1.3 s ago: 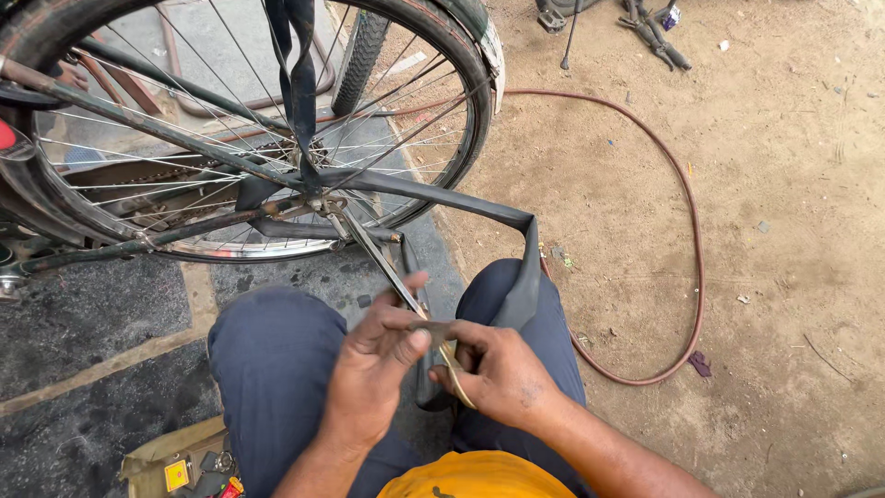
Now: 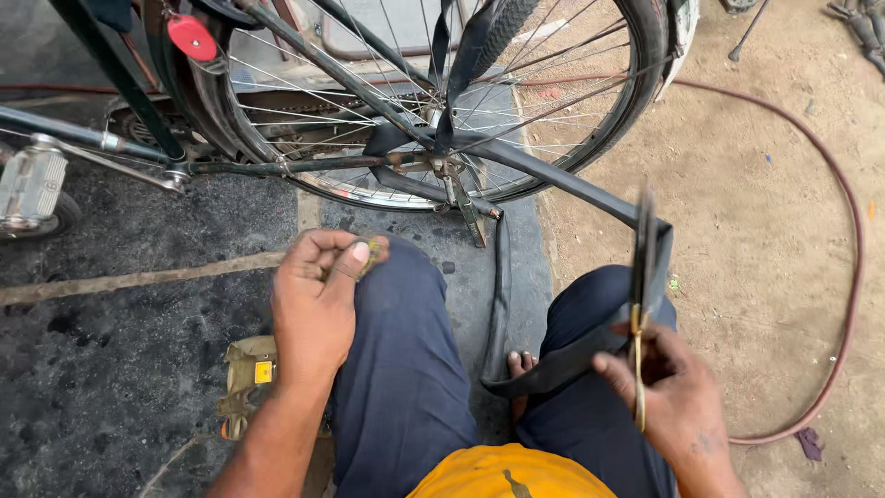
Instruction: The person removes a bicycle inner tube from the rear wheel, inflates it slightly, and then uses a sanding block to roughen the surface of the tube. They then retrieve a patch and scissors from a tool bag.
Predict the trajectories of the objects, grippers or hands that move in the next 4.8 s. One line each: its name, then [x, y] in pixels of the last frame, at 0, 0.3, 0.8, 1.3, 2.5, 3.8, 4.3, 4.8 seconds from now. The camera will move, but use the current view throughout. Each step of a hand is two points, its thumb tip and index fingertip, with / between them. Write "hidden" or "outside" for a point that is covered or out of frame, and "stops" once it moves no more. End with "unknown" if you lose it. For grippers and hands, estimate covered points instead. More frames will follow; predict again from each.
large brass-handled scissors: [639, 313] [527, 365] [533, 343] [529, 339] [527, 340] [535, 337] [532, 329] [427, 284]
small dark rubber patch with yellow print: [368, 256] [428, 281] [440, 287] [471, 284] [478, 301] [482, 313] hidden hidden
left hand: [363, 244]/[365, 235] [390, 269]/[427, 257] [431, 277]/[440, 273] [462, 261]/[474, 267] [476, 283]/[482, 283] [480, 288]/[478, 282] [493, 316]/[496, 312] [422, 283]/[423, 278]
right hand: [597, 363]/[624, 341] [512, 440]/[505, 378] [494, 421]/[499, 370] [497, 396]/[511, 360] [512, 366]/[528, 354] [530, 388]/[553, 351] [530, 364]/[549, 337] [445, 385]/[447, 302]

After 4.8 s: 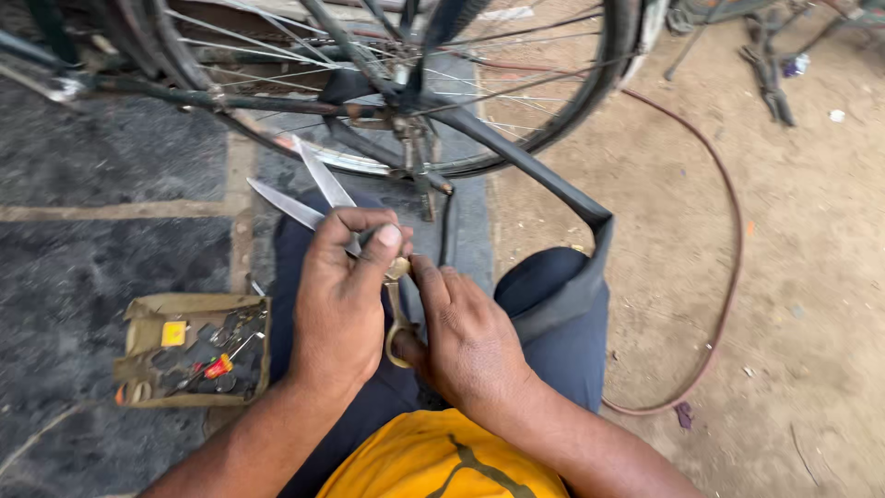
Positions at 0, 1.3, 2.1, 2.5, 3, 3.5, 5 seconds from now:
large brass-handled scissors: [376, 255] [214, 377] hidden hidden hidden hidden hidden
small dark rubber patch with yellow print: hidden hidden hidden [493, 278] [528, 277] [514, 275] [521, 289]
wooden sanding block wrapped in grey sandpaper: hidden [312, 340] [577, 326] [599, 299] [585, 314] [585, 340] [557, 326]
left hand: [400, 232]/[400, 227] [312, 368]/[309, 370] [431, 281]/[435, 266] [490, 286]/[494, 249] [522, 283]/[532, 268] [514, 293]/[524, 274] [513, 312]/[517, 295]
right hand: [407, 342]/[420, 257] [601, 286]/[610, 275] [599, 311]/[564, 274] [641, 298]/[601, 275] [576, 315]/[622, 262] [588, 314]/[641, 249] [558, 315]/[607, 267]

